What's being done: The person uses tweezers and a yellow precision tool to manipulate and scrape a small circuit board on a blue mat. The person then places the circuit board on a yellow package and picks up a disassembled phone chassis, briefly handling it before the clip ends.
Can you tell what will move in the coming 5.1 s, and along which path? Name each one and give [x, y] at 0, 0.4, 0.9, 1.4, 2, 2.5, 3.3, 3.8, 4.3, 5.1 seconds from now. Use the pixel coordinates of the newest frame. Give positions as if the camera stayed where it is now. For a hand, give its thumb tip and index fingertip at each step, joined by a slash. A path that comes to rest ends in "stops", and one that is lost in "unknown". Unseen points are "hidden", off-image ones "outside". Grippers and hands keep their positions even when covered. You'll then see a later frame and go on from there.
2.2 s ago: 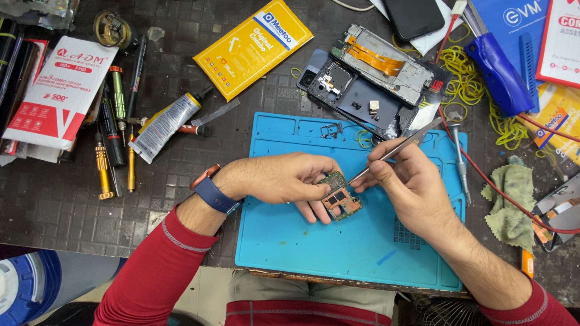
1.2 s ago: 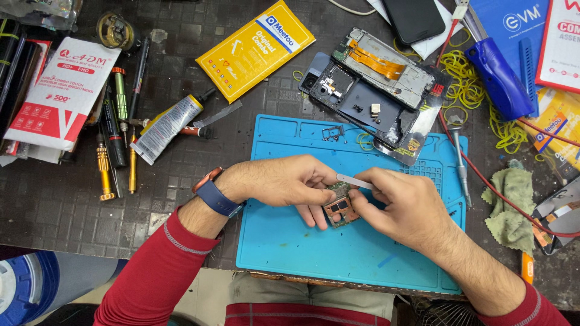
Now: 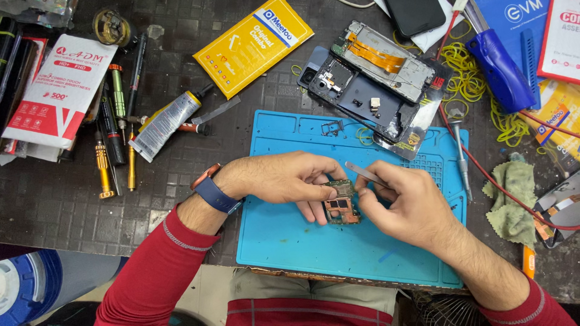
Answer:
metal tweezers: [372, 177] [412, 148] [402, 157] [403, 159] [404, 160] [403, 160] [377, 176] [373, 178] [372, 181] [395, 149]
left hand: [335, 192]/[348, 189] [334, 190]/[337, 193] [333, 188]/[338, 192] [335, 189]/[338, 192] [334, 188]/[336, 193] [333, 189]/[336, 193] [333, 189]/[338, 187] [335, 192]/[340, 183] [332, 191]/[338, 188] [334, 188]/[338, 188]
right hand: [366, 194]/[366, 192] [400, 159]/[386, 149] [389, 167]/[383, 161] [388, 167]/[383, 161] [389, 169]/[385, 164] [388, 170]/[384, 165] [356, 195]/[357, 179] [354, 196]/[356, 183] [359, 192]/[357, 180] [388, 156]/[384, 140]

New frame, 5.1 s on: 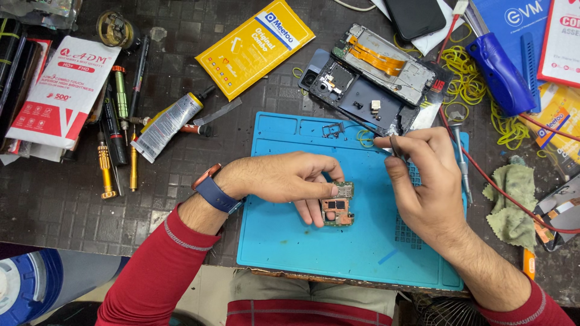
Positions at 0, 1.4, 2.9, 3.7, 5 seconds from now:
metal tweezers: [396, 149] [403, 152] [408, 151] [444, 128] [467, 125]
left hand: [335, 189]/[339, 189] [332, 193]/[336, 190] [336, 185]/[342, 186] [331, 181]/[341, 185] [328, 209]/[329, 182]
right hand: [389, 157]/[385, 141] [390, 160]/[392, 149] [392, 158]/[396, 149] [437, 127]/[438, 115] [433, 131]/[454, 124]

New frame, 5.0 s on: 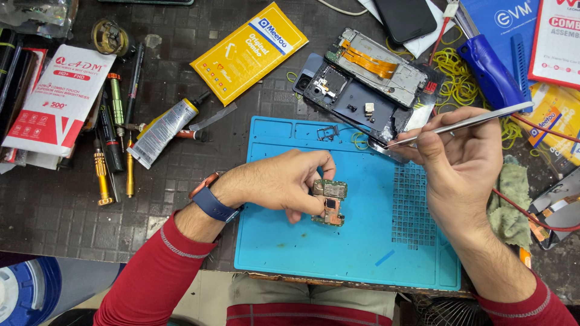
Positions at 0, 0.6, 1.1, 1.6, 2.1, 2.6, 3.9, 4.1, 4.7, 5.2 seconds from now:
small circuit board with copper shielding: [330, 202] [331, 218] [342, 212] [341, 207] [345, 211] [336, 212] stops
metal tweezers: [459, 125] [455, 125] [493, 111] [503, 109] [499, 107] [368, 168] [357, 178] stops
left hand: [324, 211]/[325, 184] [334, 206]/[337, 207] [332, 201]/[333, 194] [325, 216]/[354, 185] [328, 226]/[339, 191] [316, 230]/[323, 190] [316, 229]/[318, 194] stops
right hand: [426, 132]/[446, 124] [422, 133]/[442, 119] [461, 116]/[470, 108] [466, 112]/[464, 109] [461, 110]/[462, 110] [352, 192]/[354, 178] [345, 202]/[345, 188] stops

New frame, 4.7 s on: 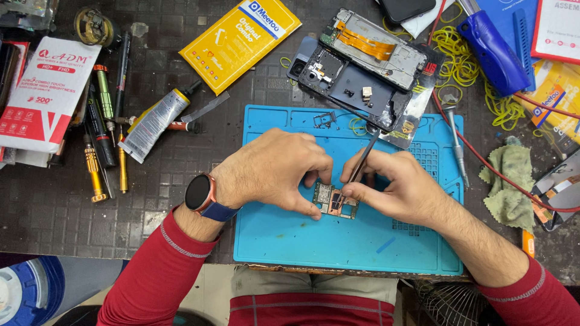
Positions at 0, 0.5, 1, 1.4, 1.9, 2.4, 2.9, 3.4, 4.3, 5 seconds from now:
metal tweezers: [359, 167] [361, 165] [357, 170] [352, 171] [347, 169] [350, 170] [356, 174] [361, 176] [404, 132] [395, 138]
left hand: [317, 221]/[317, 185] [316, 219]/[318, 186] [316, 220]/[316, 185] [317, 219]/[315, 186] [317, 221]/[313, 183] [317, 220]/[317, 184] [319, 220]/[317, 185] [317, 221]/[316, 186] [335, 213]/[309, 191] outside
right hand: [348, 191]/[347, 177] [349, 189]/[348, 176] [344, 195]/[347, 180] [342, 197]/[344, 181] [338, 198]/[337, 180] [340, 197]/[342, 184] [343, 201]/[343, 185] [342, 202]/[345, 191] [388, 136]/[390, 135] [374, 148]/[378, 144]

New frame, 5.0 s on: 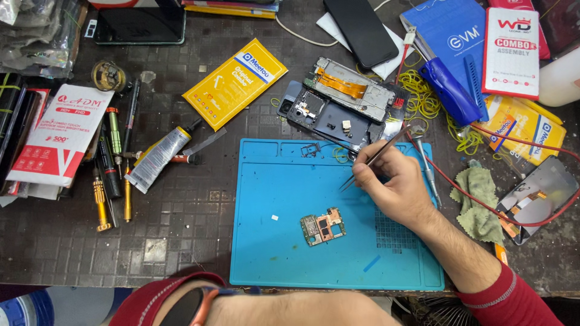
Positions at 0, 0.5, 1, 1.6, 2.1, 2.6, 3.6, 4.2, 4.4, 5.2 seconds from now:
metal tweezers: [373, 158] [373, 161] [370, 163] [361, 174] [357, 174] [355, 173] [346, 187] [343, 192] [343, 192] [344, 183]
right hand: [356, 169]/[360, 165] [355, 172]/[359, 167] [355, 171]/[360, 166] [346, 186]/[348, 179] [344, 187]/[342, 183] [345, 185]/[341, 184] [338, 208]/[333, 203] [336, 214]/[333, 205] [335, 213]/[334, 205] [341, 207]/[337, 203]

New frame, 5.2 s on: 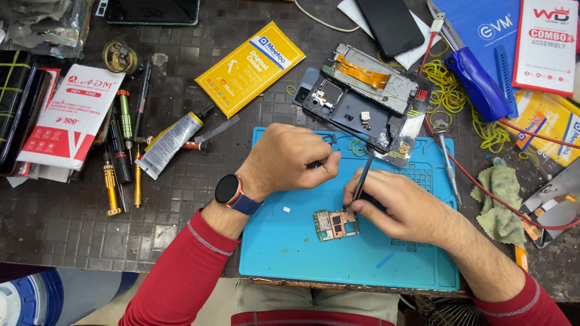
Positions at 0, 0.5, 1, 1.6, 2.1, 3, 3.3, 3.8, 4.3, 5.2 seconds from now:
left hand: [336, 156]/[311, 165] [337, 160]/[313, 167] [332, 203]/[306, 187] [332, 215]/[312, 190] [332, 215]/[313, 191] [332, 215]/[314, 190] [332, 215]/[314, 190] [332, 215]/[315, 191] [332, 215]/[315, 191] [327, 221]/[316, 199]
right hand: [356, 206]/[353, 201] [353, 205]/[352, 196] [354, 205]/[351, 195] [353, 210]/[352, 200] [354, 210]/[352, 201] [353, 209]/[352, 200] [354, 209]/[352, 200] [353, 209]/[352, 200] [353, 209]/[352, 200] [352, 223]/[348, 206]

